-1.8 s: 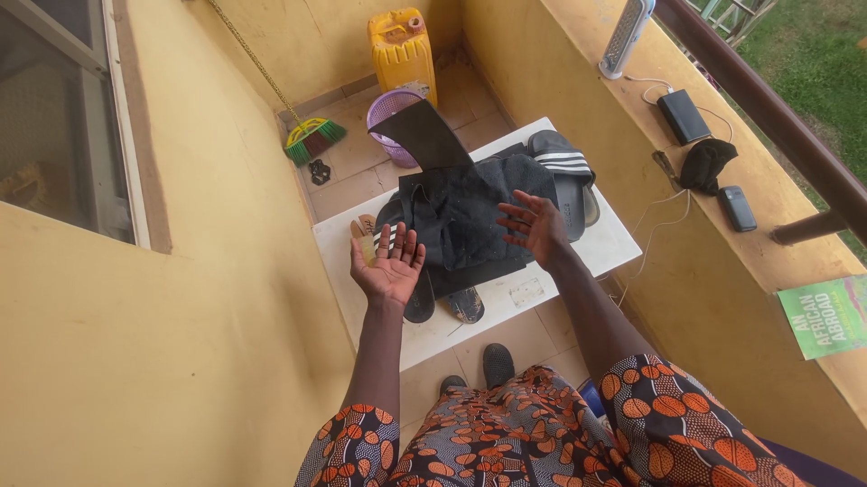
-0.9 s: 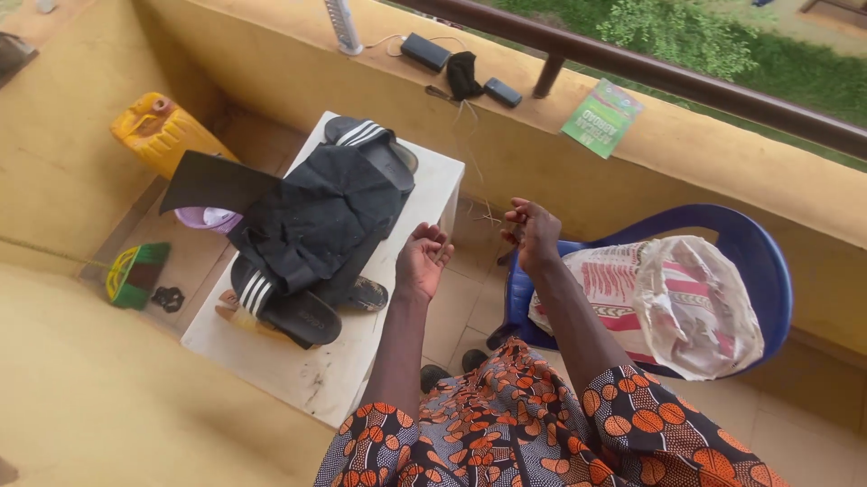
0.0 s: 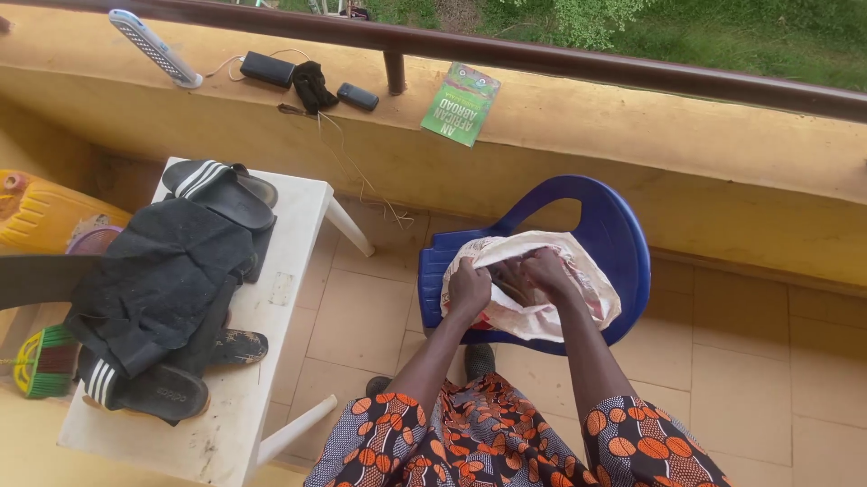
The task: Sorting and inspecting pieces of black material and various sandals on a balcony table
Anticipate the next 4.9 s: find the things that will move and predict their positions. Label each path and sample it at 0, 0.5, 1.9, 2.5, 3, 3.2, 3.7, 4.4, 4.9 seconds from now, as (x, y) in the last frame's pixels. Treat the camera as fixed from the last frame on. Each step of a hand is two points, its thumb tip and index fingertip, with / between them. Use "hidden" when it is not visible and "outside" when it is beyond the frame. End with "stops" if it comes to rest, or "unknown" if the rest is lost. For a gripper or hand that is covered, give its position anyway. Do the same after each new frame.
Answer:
white printed sack: (535, 284) (539, 284) (543, 292) (534, 310) (533, 309) (512, 285) stops
dark brown leather piece with glossy side: hidden hidden (508, 273) (544, 265) (530, 209) (500, 220) (365, 272) (236, 319) (228, 342)
left hand: (479, 268)/(474, 262) (495, 253)/(476, 262) (495, 251)/(473, 262) (508, 254)/(486, 255) (488, 257)/(477, 243) (447, 246)/(436, 224) (276, 239)/(297, 248) (139, 298)/(201, 315) (165, 339)/(135, 355)
right hand: (515, 260)/(510, 261) (493, 282)/(505, 269) (495, 270)/(509, 274) (582, 230)/(583, 242) (624, 160)/(619, 170) (569, 180)/(564, 184) (392, 260)/(415, 261) (255, 317)/(230, 284) (237, 250)/(244, 266)

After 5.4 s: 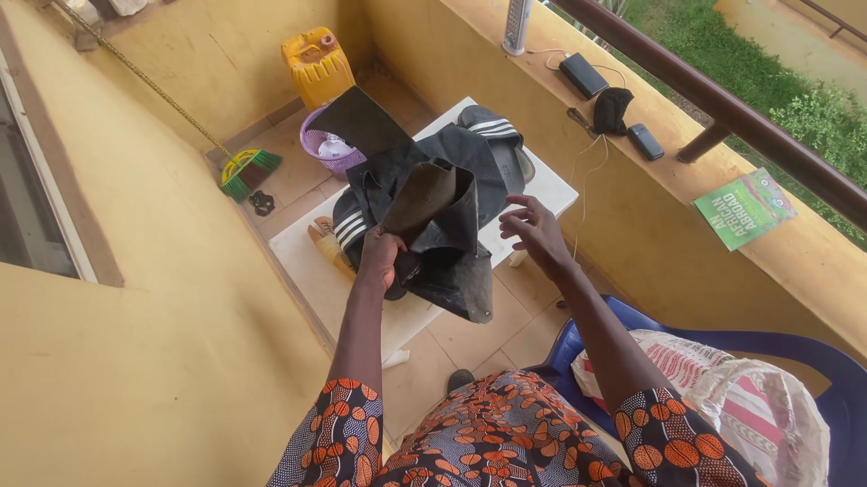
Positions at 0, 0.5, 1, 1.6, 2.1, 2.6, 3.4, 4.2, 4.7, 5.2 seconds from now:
dark brown leather piece with glossy side: (436, 237) (438, 211) (447, 192) (422, 189) (425, 178) (411, 136) (381, 49) (384, 120) (395, 93) (340, 64)
soft black leather piece: (406, 165) (406, 165) (406, 165) (406, 165) (406, 165) (406, 165) (444, 190) (447, 180) (447, 180) (465, 152)
left hand: (407, 247)/(412, 225) (377, 219)/(369, 204) (370, 203)/(358, 206) (366, 210)/(360, 203) (362, 189)/(356, 181) (402, 201)/(398, 195) (404, 196)/(381, 205) (408, 182)/(377, 100) (389, 92)/(380, 89) (333, 116)/(329, 114)
right hand: (498, 220)/(506, 202) (510, 151)/(505, 175) (511, 90)/(510, 118) (478, 157)/(484, 143) (486, 142)/(482, 139) unknown

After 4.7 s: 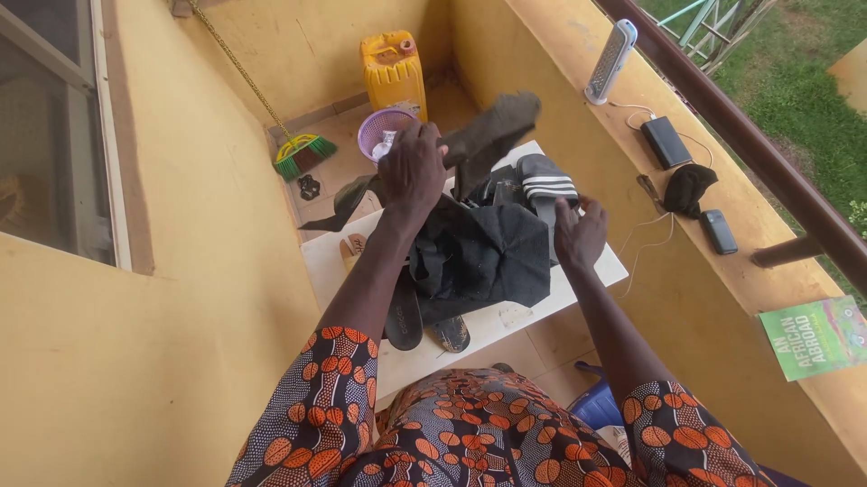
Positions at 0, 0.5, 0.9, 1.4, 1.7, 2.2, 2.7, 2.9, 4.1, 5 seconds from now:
dark brown leather piece with glossy side: (454, 152) (397, 122) (429, 183) (416, 179) (409, 174) (401, 245) (388, 262) (389, 265) (387, 227) (424, 264)
soft black leather piece: (485, 254) (515, 217) (497, 188) (469, 187) (506, 207) (446, 191) (488, 227) (482, 221) (476, 220) (440, 178)
left hand: (447, 150)/(439, 145) (380, 174)/(377, 171) (422, 196)/(420, 193) (413, 169)/(421, 162) (392, 176)/(397, 157) (365, 238)/(358, 241) (363, 247)/(348, 233) (370, 242)/(346, 216) (356, 216)/(358, 202) (397, 191)/(395, 187)
right hand: (553, 201)/(575, 197) (572, 195)/(569, 199) (521, 143)/(526, 116) (450, 145)/(442, 138) (527, 158)/(542, 150) (445, 161)/(442, 159) (472, 239)/(462, 219) (507, 195)/(514, 187) (485, 192)/(479, 171) (437, 171)/(441, 155)

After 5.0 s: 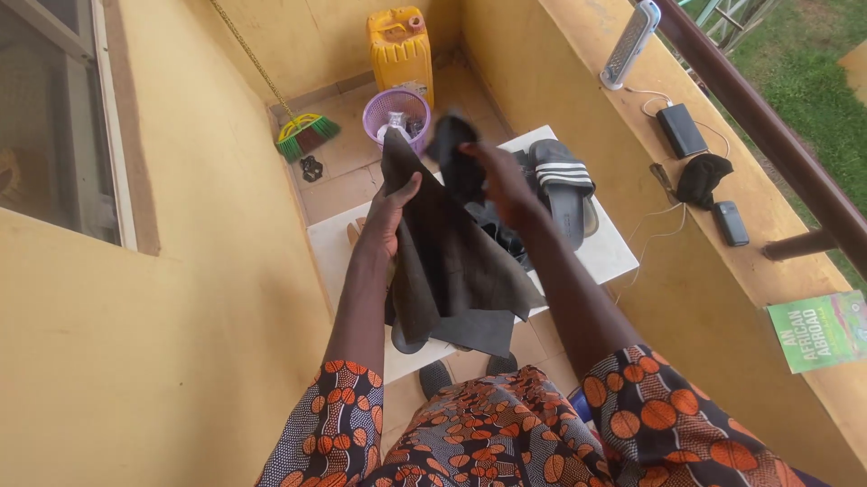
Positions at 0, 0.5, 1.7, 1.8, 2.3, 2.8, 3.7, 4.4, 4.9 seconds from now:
dark brown leather piece with glossy side: (447, 250) (412, 246) (427, 276) (427, 276) (427, 276) (427, 276) (427, 276) (353, 315) (355, 322)
soft black leather piece: (463, 162) (489, 202) (544, 195) (542, 188) (534, 198) (426, 265) (387, 273) (390, 229) (389, 232)
stiff black sheet with curved cutout: (477, 331) (477, 331) (477, 331) (477, 331) (477, 331) (477, 331) (477, 331) (471, 324) (571, 246)
left hand: (415, 175)/(411, 171) (368, 213)/(361, 199) (516, 235)/(484, 208) (548, 238)/(498, 193) (508, 225)/(484, 189) (379, 283)/(367, 285) (432, 350)/(395, 286) (415, 263)/(406, 250) (436, 282)/(434, 258)
right hand: (458, 155)/(462, 138) (513, 217)/(491, 196) (579, 191)/(567, 182) (573, 173)/(556, 173) (608, 107)/(598, 120) (479, 176)/(482, 165) (444, 249)/(451, 243) (463, 306)/(474, 262) (588, 177)/(600, 172)

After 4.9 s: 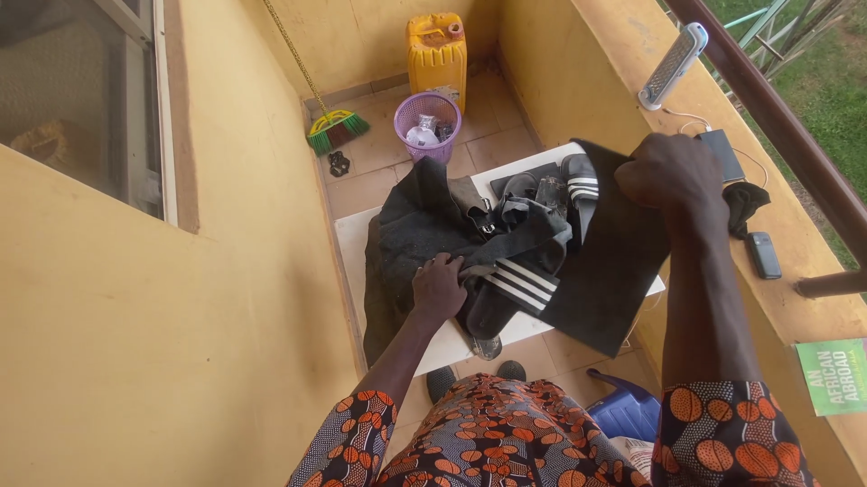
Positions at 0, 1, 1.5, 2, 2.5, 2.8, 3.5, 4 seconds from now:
dark brown leather piece with glossy side: (385, 314) (391, 316) (388, 310) (397, 316) (414, 284) (404, 272) (453, 225) (423, 287)
soft black leather piece: (420, 230) (411, 253) (405, 257) (402, 253) (453, 231) (473, 232) (472, 138) (410, 260)
stiff black sheet with curved cutout: (610, 257) (435, 211) (432, 229) (438, 221) (468, 200) (471, 192) (436, 115) (446, 221)
left hand: (462, 283)/(462, 259) (476, 298)/(479, 286) (461, 288)/(428, 288) (459, 278)/(461, 247) (435, 265)/(443, 248) (462, 264)/(465, 210) (428, 153)/(429, 118) (479, 258)/(481, 224)
right hand: (632, 190)/(644, 186) (477, 255)/(451, 237) (477, 289)/(453, 274) (482, 272)/(463, 246) (543, 216)/(521, 207) (553, 214)/(529, 205) (552, 191)/(575, 149) (536, 262)/(557, 258)

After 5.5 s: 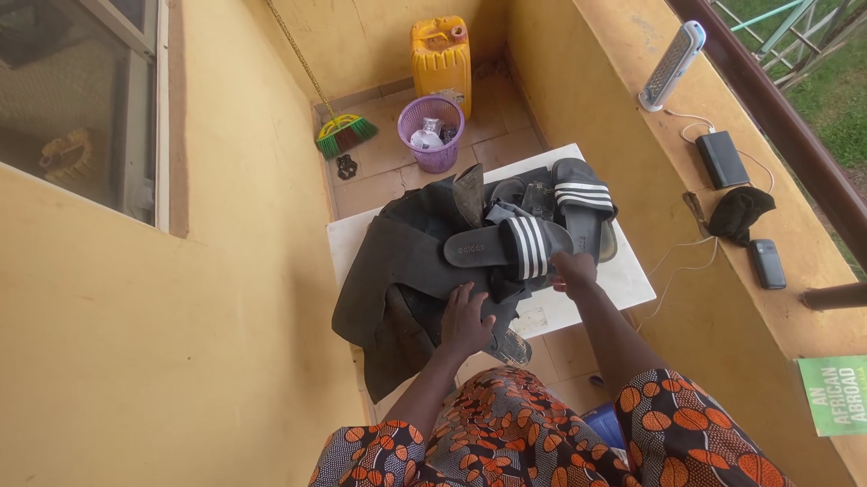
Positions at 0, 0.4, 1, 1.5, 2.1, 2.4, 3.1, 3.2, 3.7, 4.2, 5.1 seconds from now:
soft black leather piece: (431, 214) (431, 214) (431, 214) (428, 214) (450, 254) (448, 256) (429, 230) (433, 235) (435, 256) (421, 272) (439, 288)
stiff black sheet with curved cutout: (400, 264) (400, 264) (400, 264) (388, 268) (381, 280) (386, 285) (369, 287) (357, 291) (257, 281) stops
black slide with white stripes: (511, 246) (474, 254) stops
left hand: (493, 319)/(486, 297) (449, 278)/(454, 272) (435, 295)/(430, 289) (432, 288)/(414, 291) (389, 291)/(364, 292) (394, 302)/(381, 307) (401, 305)/(354, 292) (412, 291)/(363, 277) (416, 230)/(427, 226) (401, 203)/(410, 202) (363, 266)/(349, 255)
right hand: (554, 262)/(564, 266) (539, 244)/(542, 233) (497, 267)/(501, 277) (488, 289)/(502, 297) (500, 217)/(494, 224) (489, 214)/(484, 212) (465, 172)/(464, 164) (458, 172)/(457, 165) (456, 162)/(447, 154) (441, 246)/(429, 227) (506, 241)/(510, 236)

